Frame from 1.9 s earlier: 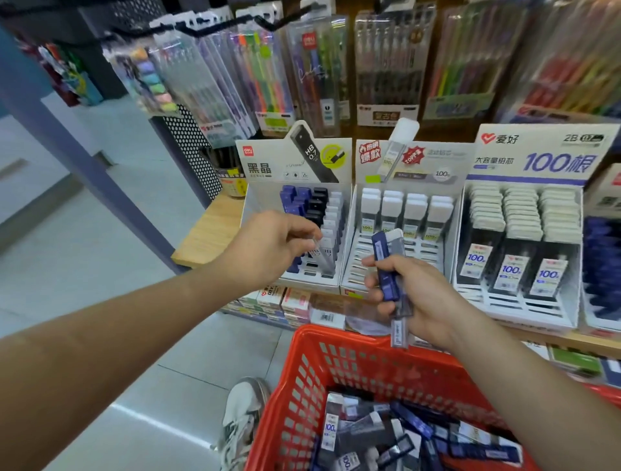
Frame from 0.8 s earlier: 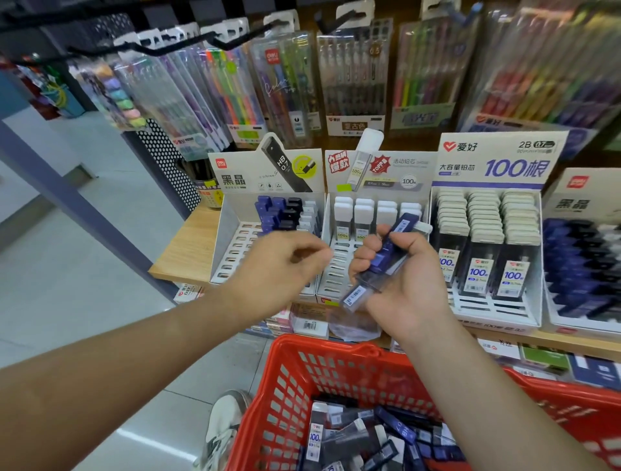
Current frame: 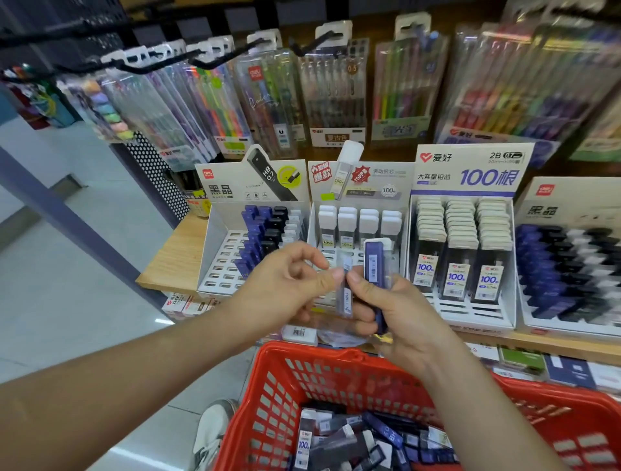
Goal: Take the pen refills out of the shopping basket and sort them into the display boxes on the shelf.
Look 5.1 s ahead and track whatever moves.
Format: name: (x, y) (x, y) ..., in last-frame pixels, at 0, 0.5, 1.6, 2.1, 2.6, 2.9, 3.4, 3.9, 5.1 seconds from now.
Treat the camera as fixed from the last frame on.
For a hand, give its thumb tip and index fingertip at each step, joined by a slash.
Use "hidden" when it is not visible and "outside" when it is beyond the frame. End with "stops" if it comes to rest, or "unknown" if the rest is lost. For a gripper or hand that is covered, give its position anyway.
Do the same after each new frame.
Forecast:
slim translucent grey refill case: (344, 289) (443, 294) (549, 267) outside outside outside outside outside outside
slim blue refill case: (375, 277) (466, 307) outside outside outside outside outside outside outside
wide white-capped refill case with blue 100 label: (387, 264) (481, 305) outside outside outside outside outside outside outside
left hand: (345, 274)/(334, 270) (455, 286)/(435, 270) (525, 248)/(558, 251) outside outside outside outside outside outside
right hand: (344, 279)/(346, 280) (435, 303)/(427, 298) outside outside outside outside outside outside outside

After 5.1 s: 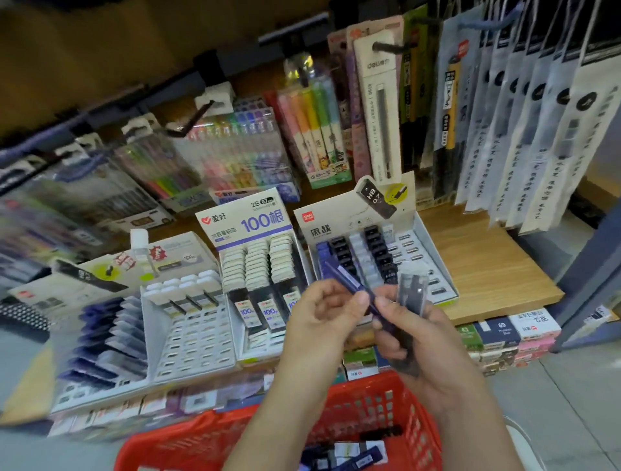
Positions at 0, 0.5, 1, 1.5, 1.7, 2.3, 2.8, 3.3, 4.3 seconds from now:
slim blue refill case: (347, 283) (292, 318) (143, 395) (20, 347) (71, 345) (80, 341) (84, 329) (84, 326) (83, 320)
wide white-capped refill case with blue 100 label: (410, 313) (330, 308) (187, 332) (161, 364) (138, 386) (163, 363) (156, 354) (149, 341) (231, 323)
left hand: (372, 294)/(361, 294) (293, 343)/(303, 344) (131, 368)/(126, 356) (2, 345)/outside (53, 342)/(58, 331) (61, 333)/(74, 318) (71, 325)/(76, 322) (102, 334)/(105, 323) (213, 311)/(216, 311)
right hand: (375, 304)/(368, 299) (287, 318)/(289, 316) (130, 388)/(147, 360) (129, 365)/(119, 351) (106, 391)/(112, 380) (143, 371)/(146, 358) (151, 362)/(143, 358) (155, 343)/(144, 357) (292, 367)/(283, 351)

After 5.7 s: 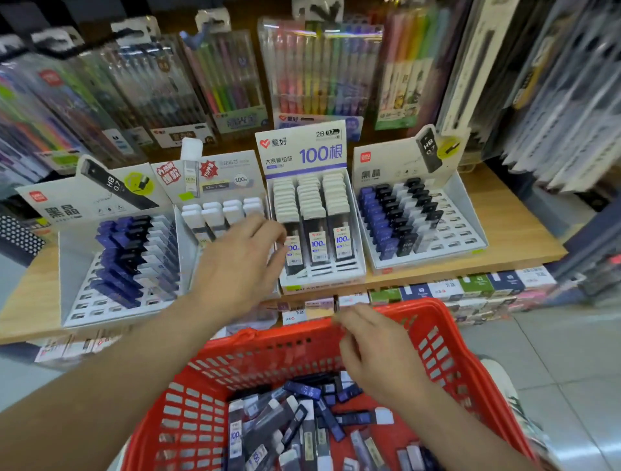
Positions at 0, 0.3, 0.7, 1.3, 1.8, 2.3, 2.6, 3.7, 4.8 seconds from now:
slim translucent grey refill case: hidden hidden hidden hidden hidden (259, 383) (266, 375) (282, 316) (100, 316)
wide white-capped refill case with blue 100 label: hidden hidden hidden hidden (263, 465) (260, 433) (266, 448) (349, 403) (223, 376)
wide white-capped refill case with blue 100 label: hidden hidden hidden hidden hidden hidden hidden (337, 339) (217, 319)
slim blue refill case: hidden hidden hidden hidden (353, 432) (288, 385) (297, 387) (380, 361) (238, 321)
left hand: (287, 246)/(279, 240) (291, 435)/(287, 413) (286, 447)/(258, 392) (296, 439)/(283, 421) (284, 419)/(273, 425) (269, 386)/(284, 389) (278, 386)/(292, 384) (254, 323)/(279, 311) (64, 320)/(71, 304)
right hand: (345, 332)/(329, 318) (381, 447)/(383, 400) (353, 442)/(344, 379) (365, 449)/(358, 428) (353, 444)/(359, 439) (266, 404)/(266, 383) (270, 412)/(258, 383) (334, 421)/(308, 390) (177, 337)/(200, 355)

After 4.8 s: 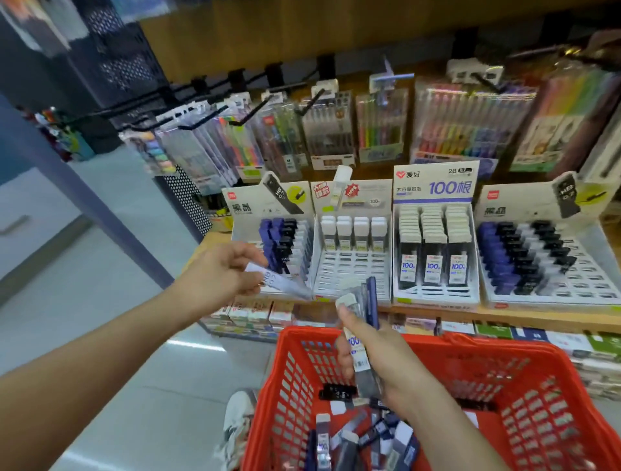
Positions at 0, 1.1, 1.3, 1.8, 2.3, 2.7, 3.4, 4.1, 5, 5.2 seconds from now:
slim translucent grey refill case: (278, 282) (254, 234) (254, 233) hidden hidden hidden hidden hidden hidden hidden
wide white-capped refill case with blue 100 label: (357, 347) (338, 305) (342, 296) (343, 292) (345, 272) (407, 234) (459, 266) (462, 269) stops
wide white-capped refill case with blue 100 label: (357, 303) (340, 278) (345, 269) (356, 263) (374, 266) (479, 249) (538, 255) (521, 258) (428, 260) (433, 265)
white-capped refill case with yellow label: hidden hidden hidden hidden hidden hidden hidden (544, 262) (555, 270) (551, 261)
slim blue refill case: hidden hidden hidden hidden hidden hidden hidden (532, 302) (551, 288) (551, 286)
slim blue refill case: (373, 309) (353, 277) (358, 269) (369, 258) (387, 259) (506, 239) (569, 253) (571, 256) (597, 277) (596, 271)
left hand: (259, 279)/(265, 269) (245, 229)/(257, 227) (242, 223)/(254, 220) (268, 214)/(275, 214) (328, 244)/(330, 239) (396, 210)/(401, 215) (466, 244)/(459, 249) (469, 242)/(468, 225) (414, 252)/(434, 243) (420, 254)/(442, 246)
right hand: (331, 308)/(338, 328) (320, 288)/(318, 293) (327, 278)/(324, 280) (330, 272)/(333, 270) (352, 255)/(356, 265) (465, 230)/(459, 235) (532, 241)/(514, 232) (527, 242)/(512, 251) (556, 257)/(538, 250) (557, 252)/(537, 244)

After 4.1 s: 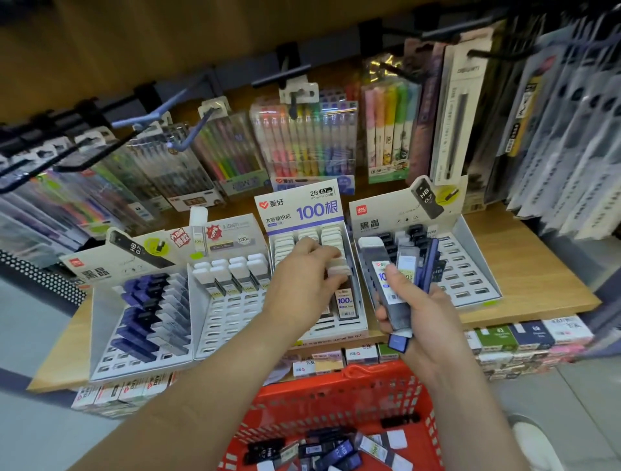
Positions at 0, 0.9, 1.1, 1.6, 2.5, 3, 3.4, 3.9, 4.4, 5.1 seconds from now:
wide white-capped refill case with blue 100 label: (384, 282) (300, 299) (307, 304) (315, 305) hidden hidden (320, 301) stops
white-capped refill case with yellow label: (406, 282) (420, 285) (414, 277) (402, 277) (356, 310) (313, 300) (278, 333) (212, 281) (234, 280) (240, 283)
slim blue refill case: (401, 330) (421, 306) (418, 305) (411, 312) (383, 329) (329, 324) (288, 349) (326, 315) (325, 304) (314, 303)
slim blue refill case: (427, 272) (456, 287) (453, 282) (436, 273) (384, 285) (343, 286) (286, 296) (342, 297) (350, 290) (335, 288)
left hand: (342, 268)/(339, 249) (286, 293)/(299, 281) (294, 293)/(309, 282) (305, 286)/(311, 272) (328, 298)/(339, 275) (317, 325)/(308, 331) (256, 291)/(263, 281) (193, 269)/(197, 259) (226, 276)/(221, 280) (227, 275)/(235, 262)
right hand: (384, 266)/(379, 273) (419, 272)/(403, 266) (417, 267)/(400, 261) (404, 265)/(386, 270) (358, 296)/(338, 307) (297, 288)/(302, 301) (264, 305)/(241, 322) (312, 285)/(297, 279) (326, 272)/(307, 260) (307, 285)/(288, 270)

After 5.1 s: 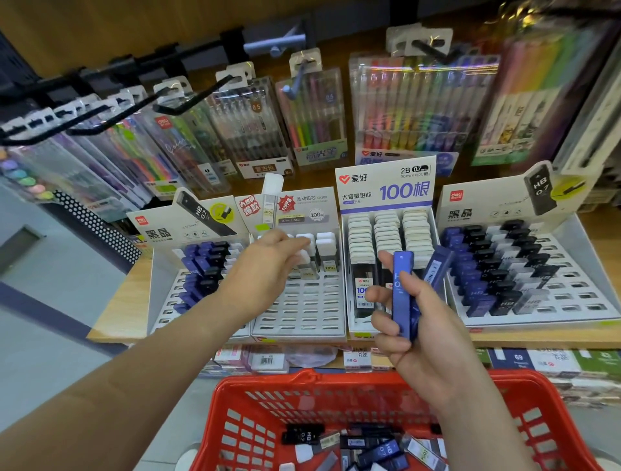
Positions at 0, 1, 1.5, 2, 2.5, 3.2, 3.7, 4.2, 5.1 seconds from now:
slim blue refill case: (403, 295) (382, 292) (174, 235) (151, 269) (180, 272) (168, 272) (164, 279) (174, 280) (156, 283)
slim blue refill case: (431, 282) (432, 287) (372, 294) (301, 338) (286, 320) (201, 247) (200, 236) (215, 228) (206, 248)
left hand: (296, 252)/(304, 238) (359, 274)/(366, 257) (168, 225)/(177, 216) (145, 259)/(154, 253) (177, 262)/(195, 254) (169, 261)/(177, 249) (161, 264)/(175, 255) (172, 270)/(184, 258) (169, 231)/(176, 221)
right hand: (396, 274)/(373, 254) (394, 280)/(375, 305) (350, 281)/(333, 294) (290, 323)/(268, 316) (277, 317)/(256, 315) (197, 260)/(205, 256) (184, 244)/(205, 254) (212, 226)/(201, 236) (197, 257)/(196, 249)

